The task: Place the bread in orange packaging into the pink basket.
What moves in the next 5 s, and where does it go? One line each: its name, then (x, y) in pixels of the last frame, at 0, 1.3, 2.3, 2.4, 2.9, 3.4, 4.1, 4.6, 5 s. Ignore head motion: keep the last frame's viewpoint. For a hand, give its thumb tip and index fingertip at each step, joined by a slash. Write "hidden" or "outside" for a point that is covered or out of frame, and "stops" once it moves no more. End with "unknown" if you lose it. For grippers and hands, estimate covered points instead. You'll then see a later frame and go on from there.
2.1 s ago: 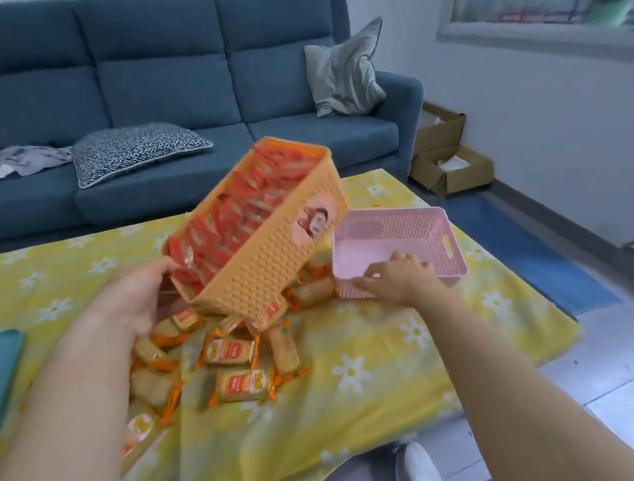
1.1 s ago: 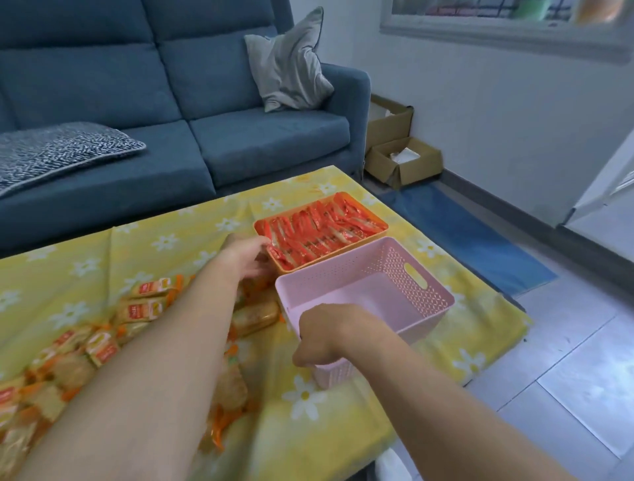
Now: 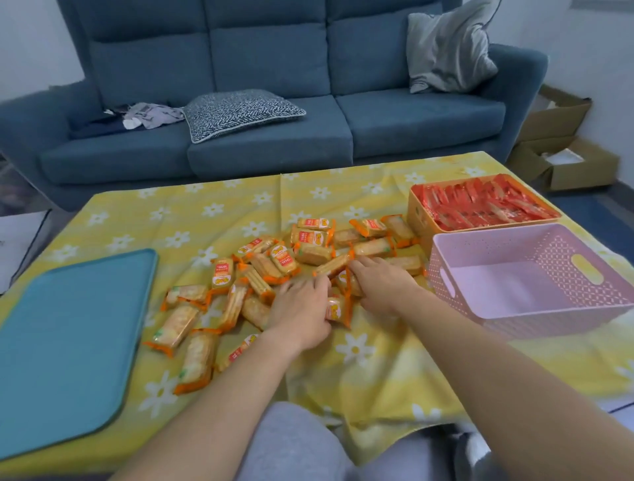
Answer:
bunch of orange-wrapped bread: (340, 288) (503, 213) (492, 308) (491, 292) (479, 288) (484, 289) (490, 276) (488, 291) (487, 288)
left hand: (328, 318)/(327, 288) (505, 222)/(478, 225) (438, 277)/(448, 269) (433, 269)/(442, 251) (448, 284)/(445, 256) (441, 274)/(437, 257) (459, 282)/(473, 257) (456, 278)/(456, 259) (452, 259)/(449, 250)
right hand: (363, 296)/(352, 269) (486, 197)/(493, 204) (458, 309)/(459, 298) (461, 278)/(442, 263) (462, 274)/(448, 259) (460, 318)/(454, 286) (458, 287)/(468, 264) (505, 307)/(494, 290) (505, 309)/(516, 302)

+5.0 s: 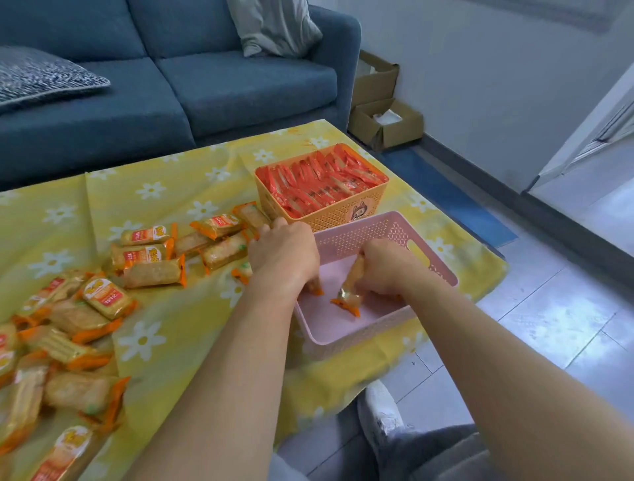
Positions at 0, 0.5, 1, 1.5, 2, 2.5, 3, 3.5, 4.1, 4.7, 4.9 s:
pink basket: (371, 282) (371, 282) (366, 267) (377, 267) (376, 269) (375, 275) (378, 277) (373, 279) (368, 276) stops
bunch of orange-wrapped bread: (335, 283) (320, 269) (326, 270) (336, 266) (340, 269) (347, 261) (351, 259) (345, 254) (332, 254) stops
left hand: (307, 247)/(303, 236) (298, 247)/(314, 240) (323, 244)/(320, 245) (321, 245)/(321, 244) (323, 255)/(345, 239) (337, 255)/(337, 245) (337, 257)/(335, 244) (331, 256)/(335, 238) (235, 248)/(247, 240) (163, 284)/(161, 268) (181, 270)/(164, 255)
right hand: (362, 281)/(369, 273) (319, 246)/(330, 262) (371, 253)/(366, 253) (352, 258)/(360, 256) (354, 251)/(353, 247) (364, 245)/(360, 226) (351, 234)/(374, 257) (368, 261)/(358, 262) (284, 229)/(264, 226) (236, 279)/(225, 242) (235, 274)/(225, 239)

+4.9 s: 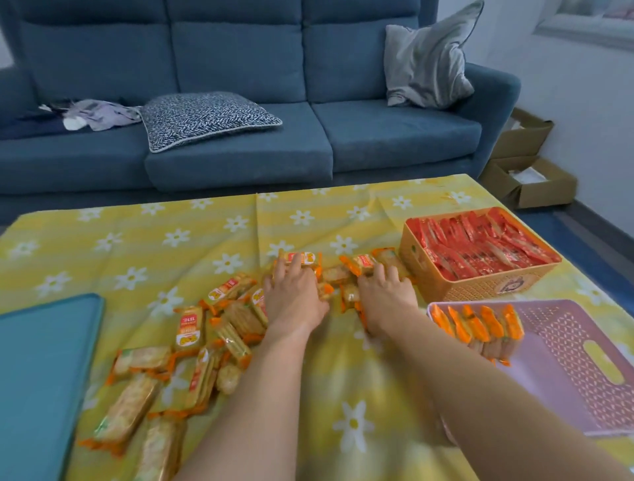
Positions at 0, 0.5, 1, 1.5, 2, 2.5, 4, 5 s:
bunch of orange-wrapped bread: (335, 283) (338, 273) (329, 278) (328, 280) (587, 316) (574, 352) (475, 368) (471, 369)
left hand: (326, 299)/(314, 281) (302, 299)/(302, 284) (317, 265)/(312, 294) (317, 253)/(326, 265) outside/(578, 282) (607, 327)/(588, 334) (476, 339)/(441, 313) (479, 388)/(463, 290)
right hand: (371, 316)/(366, 279) (360, 274)/(369, 243) (342, 304)/(347, 274) (320, 294)/(325, 282) (565, 334)/(569, 308) (588, 347)/(593, 305) (466, 381)/(479, 388) (474, 374)/(492, 351)

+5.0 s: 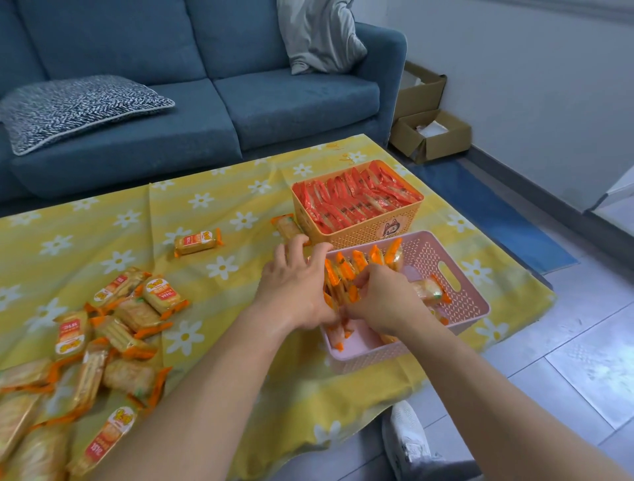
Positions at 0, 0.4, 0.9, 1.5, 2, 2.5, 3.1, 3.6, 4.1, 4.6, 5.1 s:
bunch of orange-wrapped bread: (342, 307) (352, 309) (367, 314) (361, 306) (376, 309) (377, 307) (376, 309) (384, 307) (384, 304) (367, 308) (363, 300)
bunch of orange-wrapped bread: (136, 329) (136, 329) (136, 329) (136, 329) (136, 329) (136, 329) (136, 329) (136, 329) (136, 329) (136, 329) (152, 340)
left hand: (344, 322)/(329, 240) (345, 328)/(346, 241) (348, 319)/(343, 244) (349, 314)/(343, 242) (357, 307)/(362, 281) (356, 307)/(361, 278) (378, 310)/(382, 278) (365, 298)/(370, 279) (374, 304)/(373, 275) (351, 281)/(341, 248) (163, 300)/(194, 273)
right hand: (342, 311)/(360, 288) (371, 288)/(359, 294) (386, 302)/(390, 298) (384, 305)/(388, 297) (422, 289)/(405, 279) (414, 293)/(415, 290) (396, 297)/(383, 297) (407, 304)/(424, 305) (406, 292)/(403, 300) (402, 286)/(418, 292) (264, 241)/(274, 226)

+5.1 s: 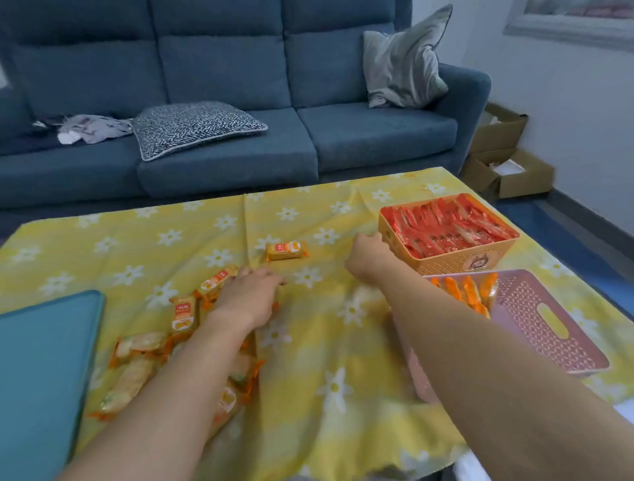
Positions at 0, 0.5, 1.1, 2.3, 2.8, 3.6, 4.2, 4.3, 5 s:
bunch of orange-wrapped bread: (243, 332) (232, 302) (226, 341) (533, 272) (537, 339) (529, 336) (507, 346) (502, 349) (501, 362)
left hand: (262, 297)/(287, 277) (246, 264)/(236, 269) (217, 353)/(199, 343) (536, 269)/(477, 247) (490, 273)/(477, 276) (447, 290)/(446, 295) (444, 296)/(445, 293) (432, 284)/(435, 286) (442, 349)/(435, 338)
right hand: (355, 257)/(362, 244) (325, 262)/(336, 253) (214, 343)/(242, 342) (527, 284)/(528, 271) (553, 269)/(549, 263) (512, 307)/(503, 289) (490, 308)/(498, 293) (480, 322)/(493, 308) (503, 357)/(530, 355)

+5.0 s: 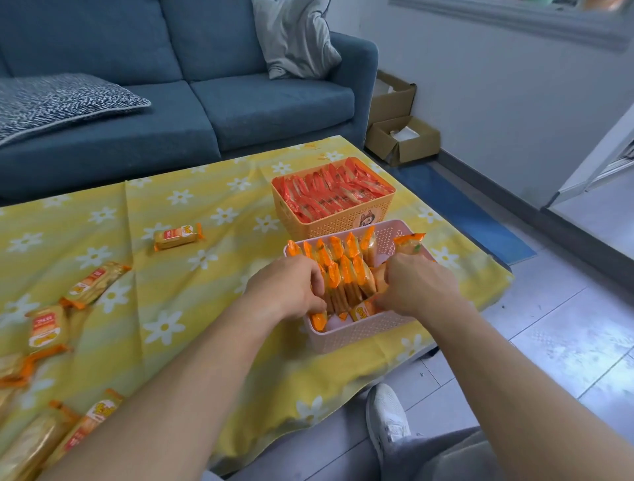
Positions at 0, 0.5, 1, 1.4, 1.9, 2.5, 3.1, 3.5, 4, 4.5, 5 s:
bunch of orange-wrapped bread: (371, 303) (364, 301) (344, 314) (338, 308) (368, 300) (369, 298) (368, 302) (366, 301) (356, 307) (364, 305) (364, 305)
left hand: (326, 303)/(318, 294) (324, 303)/(317, 291) (322, 290)/(318, 288) (322, 298)/(319, 290) (338, 302)/(336, 299) (337, 299)/(334, 297) (349, 296)/(345, 291) (346, 293)/(344, 289) (349, 288)/(349, 289) (370, 289)/(360, 289) (367, 292)/(360, 291)
right hand: (379, 299)/(395, 292) (387, 286)/(374, 286) (354, 299)/(362, 310) (327, 309)/(353, 316) (399, 268)/(400, 267) (380, 280)/(385, 266) (393, 236)/(379, 220) (392, 251)/(393, 220) (364, 289)/(392, 283) (398, 269)/(384, 250) (394, 277)/(398, 273)

